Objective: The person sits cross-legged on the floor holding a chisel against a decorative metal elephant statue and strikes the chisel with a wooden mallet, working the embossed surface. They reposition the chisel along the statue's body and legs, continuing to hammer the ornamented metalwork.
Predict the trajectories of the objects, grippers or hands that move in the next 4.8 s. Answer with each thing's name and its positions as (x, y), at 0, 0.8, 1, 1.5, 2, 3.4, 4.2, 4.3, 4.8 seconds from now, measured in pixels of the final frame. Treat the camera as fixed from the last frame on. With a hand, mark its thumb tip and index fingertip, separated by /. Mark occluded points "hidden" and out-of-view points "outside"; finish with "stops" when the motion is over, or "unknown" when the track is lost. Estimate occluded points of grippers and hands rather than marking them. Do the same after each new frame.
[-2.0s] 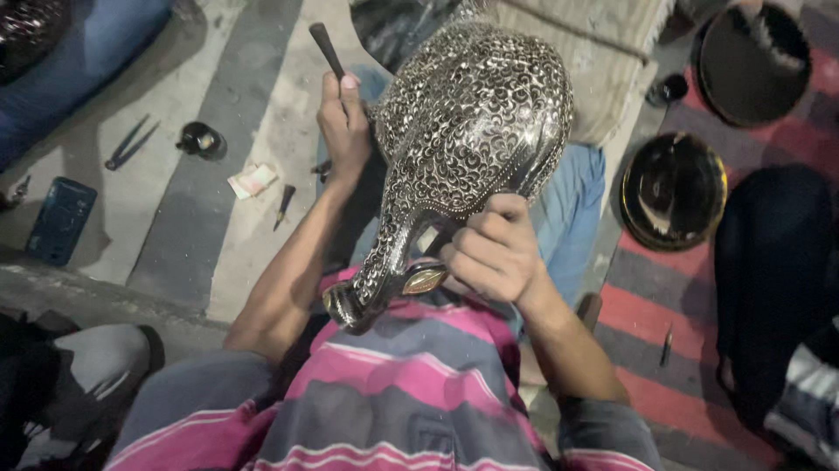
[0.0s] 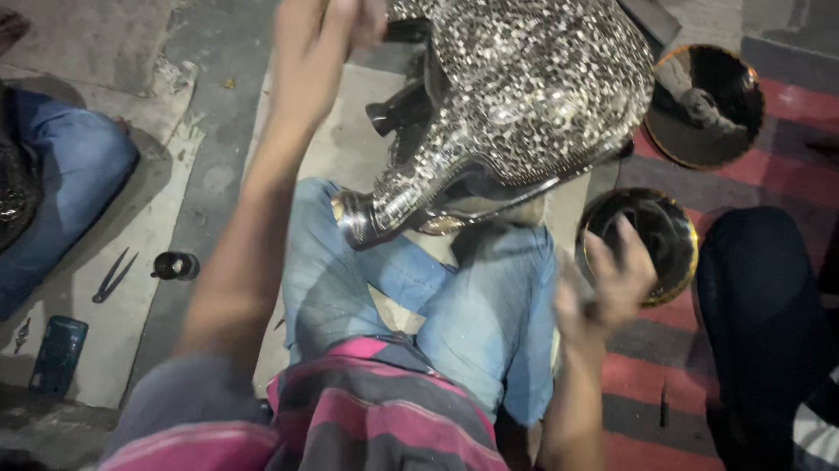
engraved metal elephant statue: (531, 79) (546, 75) (546, 75) (547, 83) (562, 61) (549, 4) stops
metal chisel: hidden (450, 149) (464, 143) (316, 75) (335, 52) (469, 135) (484, 151) (483, 145) (489, 148)
wooden mallet: hidden (685, 274) (729, 215) (654, 100) (672, 118) (646, 102) (686, 146) (767, 168) (632, 162)
left hand: (352, 8)/(366, 8) (438, 195)/(437, 135) (443, 193)/(450, 129) (376, 99)/(341, 68) (368, 40)/(330, 0) (440, 172)/(458, 119) (443, 189)/(466, 138) (449, 185)/(468, 134) (447, 182)/(470, 131)
right hand: (566, 255)/(590, 241) (632, 300)/(694, 280) (656, 248)/(751, 212) (575, 137)/(662, 103) (609, 109)/(639, 77) (630, 194)/(676, 66) (713, 227)/(724, 141) (710, 219)/(710, 170) (687, 184)/(686, 135)

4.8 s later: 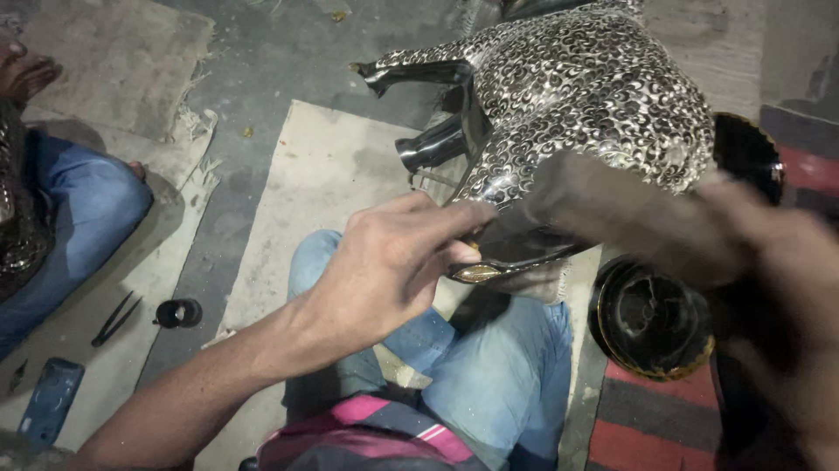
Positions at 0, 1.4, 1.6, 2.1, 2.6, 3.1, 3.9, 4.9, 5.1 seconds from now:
metal chisel: (505, 222) (475, 216) (486, 222) (497, 212) (498, 214) (489, 217) (485, 213) (483, 221) (487, 224)
wooden mallet: (649, 229) (699, 200) (677, 225) (730, 202) (782, 236) (639, 217) (752, 222) (742, 206) (683, 221)
left hand: (459, 251)/(486, 205) (443, 250)/(464, 205) (448, 253)/(468, 207) (459, 246)/(480, 198) (465, 251)/(476, 204) (455, 247)/(468, 202) (457, 251)/(463, 204) (451, 259)/(463, 214) (451, 258)/(468, 215)
right hand: (709, 264)/(707, 214) (678, 285)/(733, 201) (681, 304)/(741, 226) (670, 282)/(757, 163) (704, 292)/(746, 242) (693, 275)/(731, 215) (707, 279)/(759, 212) (707, 283)/(760, 233) (699, 291)/(750, 243)

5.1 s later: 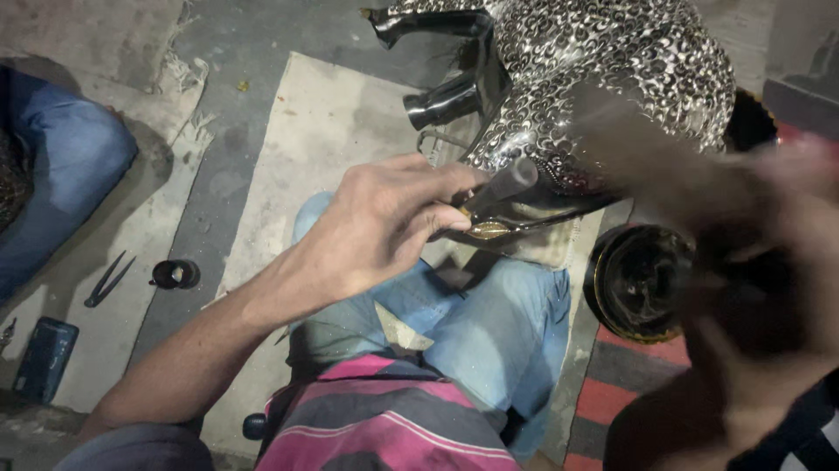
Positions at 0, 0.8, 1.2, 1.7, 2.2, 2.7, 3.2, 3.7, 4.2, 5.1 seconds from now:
metal chisel: (498, 188) (494, 193) (496, 191) (499, 194) (496, 196) (491, 198) (486, 206) (488, 210) (492, 212) (495, 219)
wooden mallet: (688, 190) (764, 249) (799, 189) (791, 206) (652, 188) (656, 184) (795, 213) (762, 251) (677, 210) (803, 266)
left hand: (461, 222)/(480, 179) (462, 223)/(479, 184) (461, 223)/(480, 186) (467, 226)/(483, 183) (465, 228)/(482, 181) (463, 228)/(480, 183) (460, 229)/(477, 192) (464, 233)/(479, 193) (465, 234)/(484, 195) (463, 235)/(487, 197)
right hand: (697, 258)/(753, 211) (712, 267)/(748, 232) (729, 241)/(781, 194) (726, 251)/(761, 218) (704, 256)/(728, 235) (723, 242)/(751, 186) (748, 244)/(807, 209) (723, 242)/(738, 205) (742, 251)/(812, 205) (721, 250)/(776, 220)

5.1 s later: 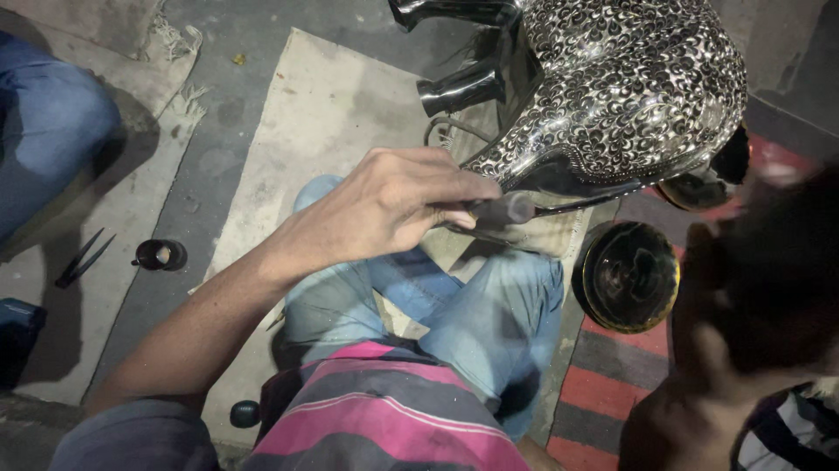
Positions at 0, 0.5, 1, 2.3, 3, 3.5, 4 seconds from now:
metal chisel: (501, 209) (497, 195) (482, 151) (497, 155) (495, 165) (485, 175) (476, 182)
wooden mallet: (780, 262) (796, 232) (647, 201) (681, 109) (653, 144) (691, 129) (730, 133)
left hand: (468, 223)/(495, 187) (467, 221)/(493, 181) (466, 196)/(470, 163) (480, 196)/(487, 142) (476, 201)/(482, 155) (465, 208)/(470, 170) (460, 215)/(469, 173)
right hand: (707, 246)/(760, 219) (715, 238)/(745, 213) (688, 242)/(721, 217) (704, 219)/(783, 157) (713, 223)/(757, 166) (729, 216)/(765, 153) (724, 215)/(738, 168)

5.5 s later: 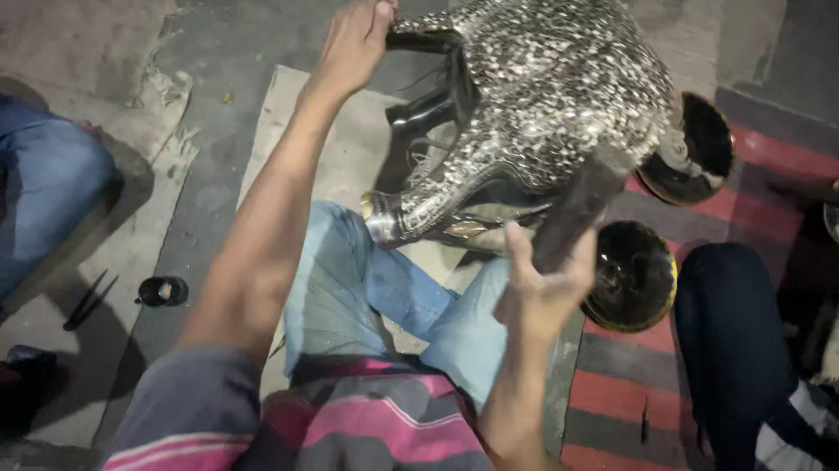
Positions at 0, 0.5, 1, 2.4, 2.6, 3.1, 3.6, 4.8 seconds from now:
engraved metal elephant statue: (551, 85) (582, 111) (584, 139) (543, 139) stops
metal chisel: hidden (398, 17) (413, 57) (555, 257) (537, 269) (542, 273) (547, 279) (546, 283)
wooden mallet: (566, 225) (689, 233) (641, 245) (544, 338) (547, 337) (667, 332) (624, 309) (632, 313)
right hand: (515, 223)/(555, 208) (601, 234)/(641, 207) (596, 246)/(614, 219) (507, 319)/(523, 311) (497, 336)/(508, 338) (602, 325)/(638, 322) (617, 328)/(644, 322) (621, 331)/(643, 330)

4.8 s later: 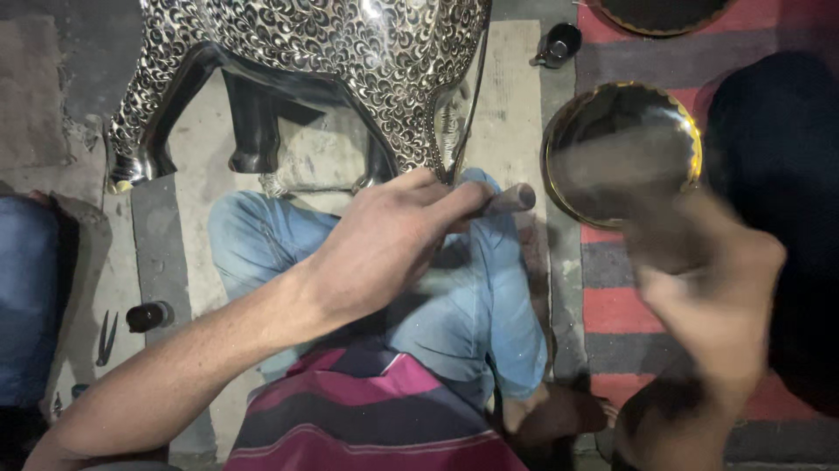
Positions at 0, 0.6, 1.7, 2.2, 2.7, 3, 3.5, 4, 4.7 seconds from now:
metal chisel: (501, 203) (503, 205) (496, 202) (496, 197) (498, 200) (497, 202) (500, 202) (495, 208) (484, 219)
wooden mallet: (649, 203) (743, 211) (629, 214) (656, 197) (784, 204) (634, 212) (690, 191) (803, 217) (789, 230)
left hand: (446, 264)/(478, 201) (432, 244)/(490, 196) (435, 234)/(485, 191) (445, 227)/(490, 192) (450, 227)/(487, 196) (460, 227)/(487, 195) (450, 230)/(486, 196) (444, 236)/(485, 202) (457, 237)/(482, 202)
right hand: (641, 229)/(668, 221) (632, 236)/(665, 218) (649, 237)/(687, 236) (649, 238)/(688, 225) (668, 247)/(692, 244) (665, 249)/(710, 233) (691, 258)/(711, 220) (706, 276)/(724, 242) (675, 268)/(728, 238)

